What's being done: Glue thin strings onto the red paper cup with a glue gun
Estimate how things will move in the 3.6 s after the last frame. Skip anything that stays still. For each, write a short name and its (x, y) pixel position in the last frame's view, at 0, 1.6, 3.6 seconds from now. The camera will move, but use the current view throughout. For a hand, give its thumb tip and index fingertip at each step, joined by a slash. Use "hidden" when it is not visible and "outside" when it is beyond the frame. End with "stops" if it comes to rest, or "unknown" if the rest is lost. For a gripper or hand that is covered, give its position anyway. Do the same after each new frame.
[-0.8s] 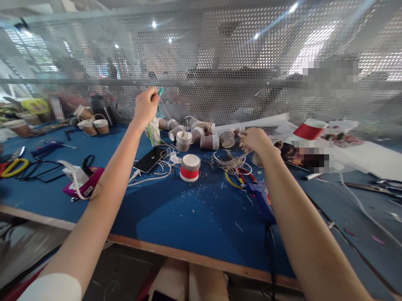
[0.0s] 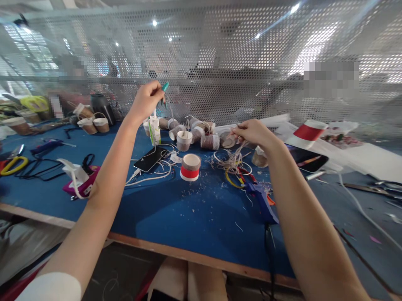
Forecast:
bunch of thin jute strings: (233, 158) (210, 156) (234, 151)
small teal scissors: (165, 89) (217, 139) (163, 119)
left hand: (167, 89)/(161, 99) (214, 140)/(214, 140) (171, 111)/(166, 113)
right hand: (232, 131)/(230, 137) (209, 121)/(210, 125) (245, 111)/(243, 110)

